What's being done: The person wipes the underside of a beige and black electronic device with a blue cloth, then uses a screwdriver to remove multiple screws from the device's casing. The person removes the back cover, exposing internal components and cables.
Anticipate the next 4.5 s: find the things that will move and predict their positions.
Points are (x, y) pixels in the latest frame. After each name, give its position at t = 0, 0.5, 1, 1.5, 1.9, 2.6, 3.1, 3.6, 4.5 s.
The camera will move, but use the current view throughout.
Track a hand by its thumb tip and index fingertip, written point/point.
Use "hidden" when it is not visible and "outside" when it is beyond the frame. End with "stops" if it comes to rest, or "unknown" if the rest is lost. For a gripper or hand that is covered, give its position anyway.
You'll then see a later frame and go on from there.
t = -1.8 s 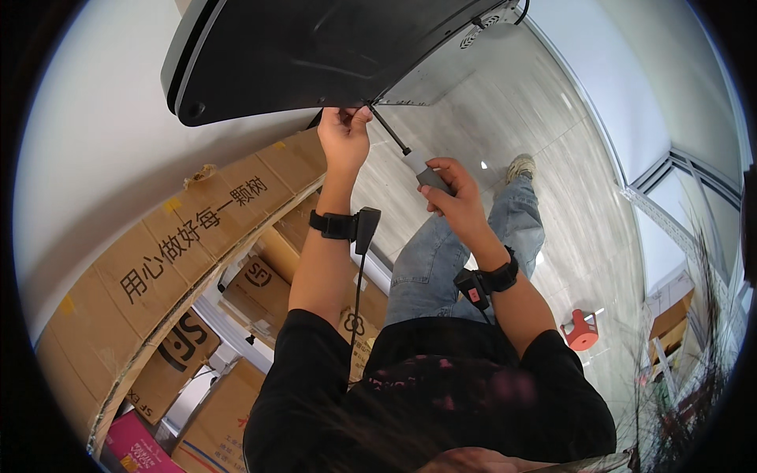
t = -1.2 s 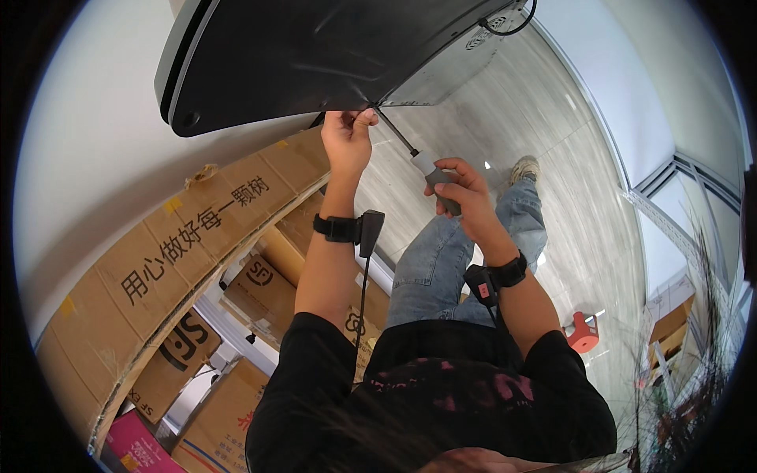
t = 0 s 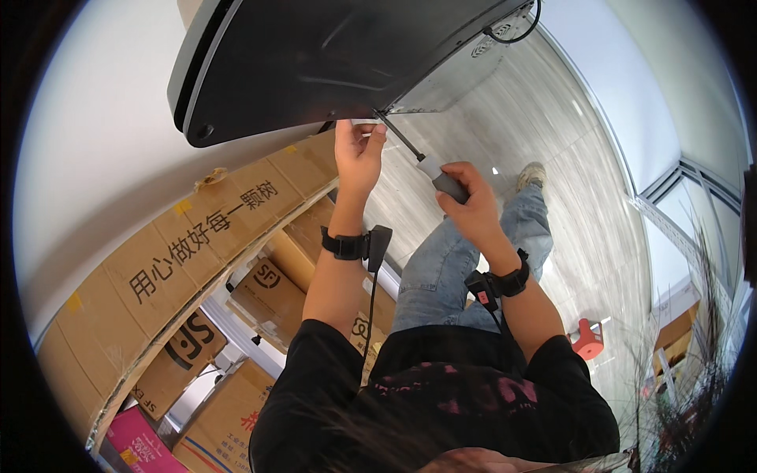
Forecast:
left hand: (381, 123)/(368, 115) (408, 135)/(409, 146) (404, 133)/(410, 146) (402, 130)/(411, 137) (396, 125)/(407, 128) (391, 123)/(402, 133) (392, 123)/(400, 128) (393, 115)/(402, 122) (390, 114)/(402, 120)
right hand: (441, 194)/(445, 171) (438, 192)/(448, 165) (441, 199)/(452, 177) (439, 197)/(448, 174) (437, 197)/(447, 171) (455, 179)/(435, 181) (437, 194)/(436, 178) (438, 184)/(452, 164) (445, 186)/(455, 160)

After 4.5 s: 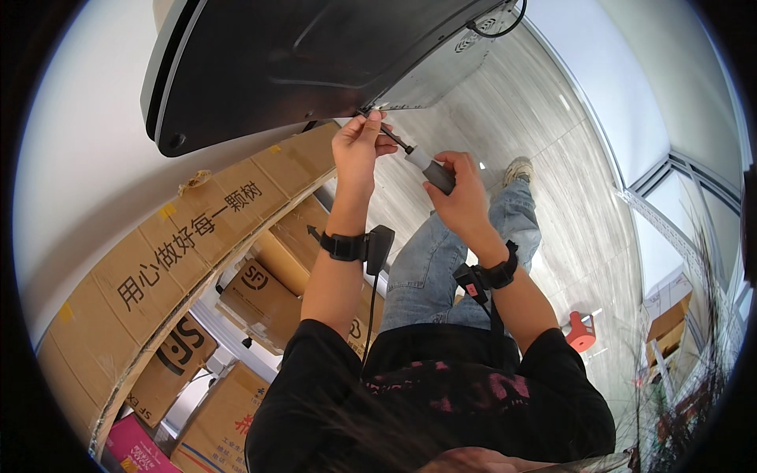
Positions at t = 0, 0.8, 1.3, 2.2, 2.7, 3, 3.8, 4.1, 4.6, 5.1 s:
right hand: (429, 184)/(439, 156) (431, 184)/(436, 159) (431, 186)/(430, 166) (433, 185)/(427, 167) (432, 183)/(425, 167) (436, 182)/(426, 170) (424, 188)/(430, 164) (423, 194)/(425, 170) (420, 193)/(425, 168) (429, 191)/(432, 169)

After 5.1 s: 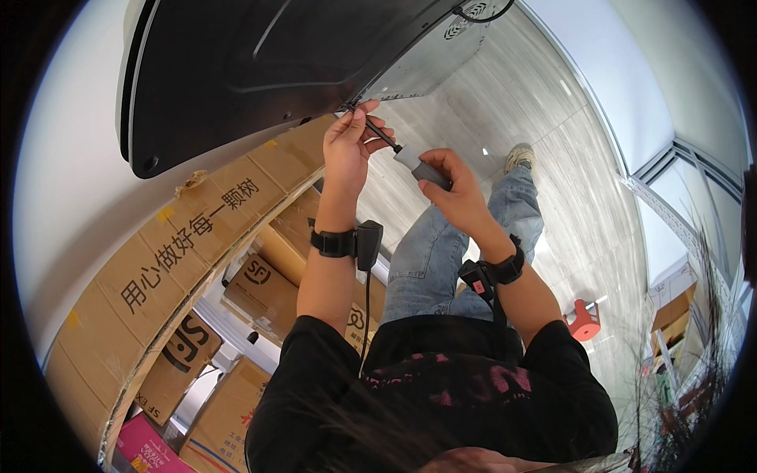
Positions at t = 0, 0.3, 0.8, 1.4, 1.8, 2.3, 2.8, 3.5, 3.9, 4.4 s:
gray-handled screwdriver: (405, 155) (414, 160) (385, 173) (372, 172) (373, 173) (379, 177) (390, 182) (620, 218) hidden hidden
small metal screw: hidden hidden (297, 107) (294, 104) (292, 105) (295, 111) (303, 113) (602, 64) hidden hidden
left hand: (358, 110)/(375, 103) (344, 120)/(359, 123) (298, 110)/(269, 89) (295, 109)/(270, 88) (295, 109)/(267, 86) (301, 129)/(293, 116) (288, 116)/(323, 98) (573, 40)/(605, 65) unknown
right hand: (421, 183)/(424, 160) (431, 189)/(431, 163) (413, 207)/(408, 175) (398, 206)/(393, 177) (396, 207)/(393, 179) (404, 211)/(399, 182) (416, 217)/(412, 187) (621, 266)/(628, 234) (738, 213)/(742, 193) unknown

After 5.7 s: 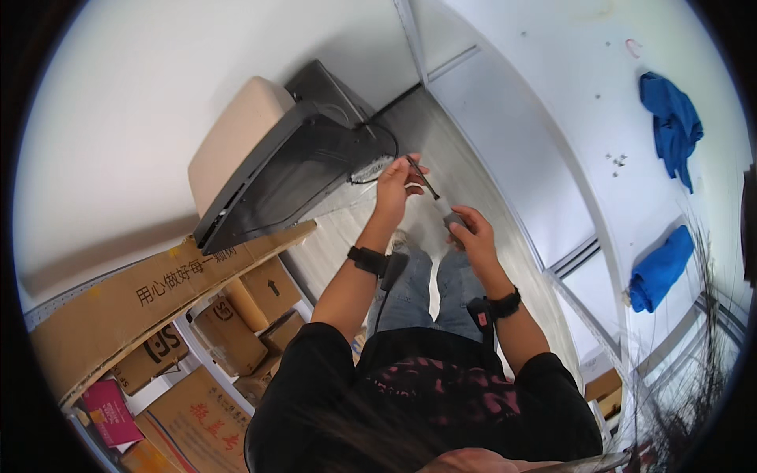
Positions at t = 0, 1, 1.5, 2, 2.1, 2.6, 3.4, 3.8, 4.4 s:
gray-handled screwdriver: (442, 206) (410, 194) (408, 194) stops
left hand: (404, 161)/(418, 157) (381, 157)/(389, 153) (386, 160)/(389, 159) (388, 161)/(391, 160) stops
right hand: (453, 226)/(454, 209) (431, 205)/(423, 208) (414, 214)/(425, 204) (413, 213)/(419, 204) (411, 213)/(419, 201) (414, 215)/(419, 201) (409, 217)/(414, 205) (408, 219)/(410, 205) (410, 219)/(417, 203)

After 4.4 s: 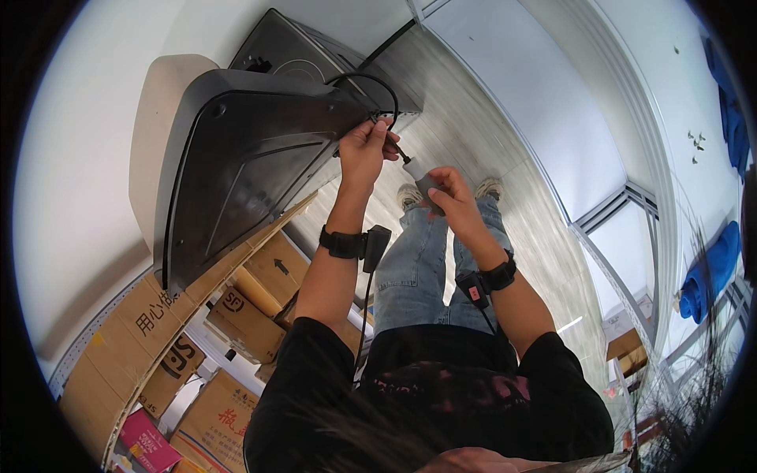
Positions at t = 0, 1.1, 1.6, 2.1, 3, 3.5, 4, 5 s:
gray-handled screwdriver: (413, 168) (416, 167) (418, 168) (417, 167) (420, 168) (424, 169) (443, 178) (634, 237)
small metal screw: (375, 118) (375, 117) (374, 119) (373, 119) (373, 118) (368, 117) (389, 122) (646, 121)
left hand: (384, 120)/(393, 125) (379, 119)/(392, 118) (379, 120)/(391, 118) (378, 121)/(390, 117) (379, 120)/(391, 117) (363, 119)/(387, 113) (385, 117)/(402, 119) (669, 139)/(676, 133)
right hand: (423, 196)/(430, 172) (422, 201)/(430, 174) (425, 200)/(431, 174) (425, 199)/(431, 174) (428, 199)/(433, 176) (433, 200)/(436, 177) (455, 211)/(459, 185) (625, 272)/(635, 243)

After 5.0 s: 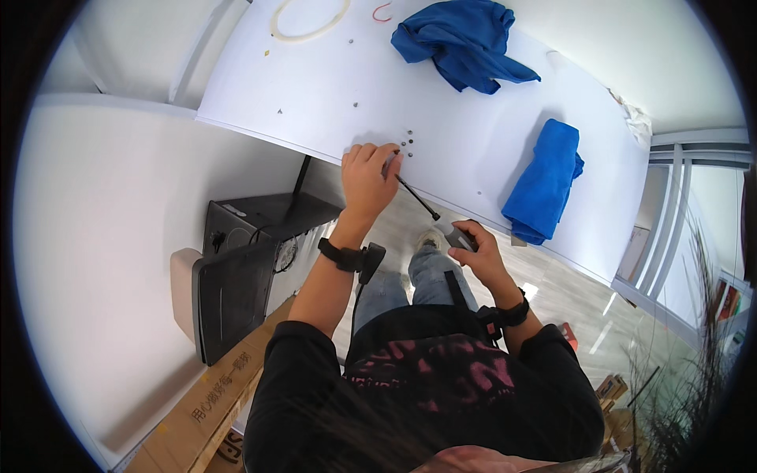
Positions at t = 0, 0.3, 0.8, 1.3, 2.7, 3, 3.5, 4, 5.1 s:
gray-handled screwdriver: (444, 225) (438, 223) (441, 224) (440, 222) (353, 257) (322, 313) (299, 332) stops
left hand: (398, 155)/(396, 148) (398, 157)/(395, 149) (387, 154)/(386, 145) (389, 153)/(393, 143) (307, 258)/(315, 251) (290, 307)/(297, 304) (270, 319)/(275, 312) stops
right hand: (450, 252)/(452, 227) (446, 250)/(447, 225) (449, 251)/(450, 227) (449, 250)/(449, 225) (369, 275)/(365, 258) (335, 325)/(331, 310) (310, 340)/(309, 331) stops

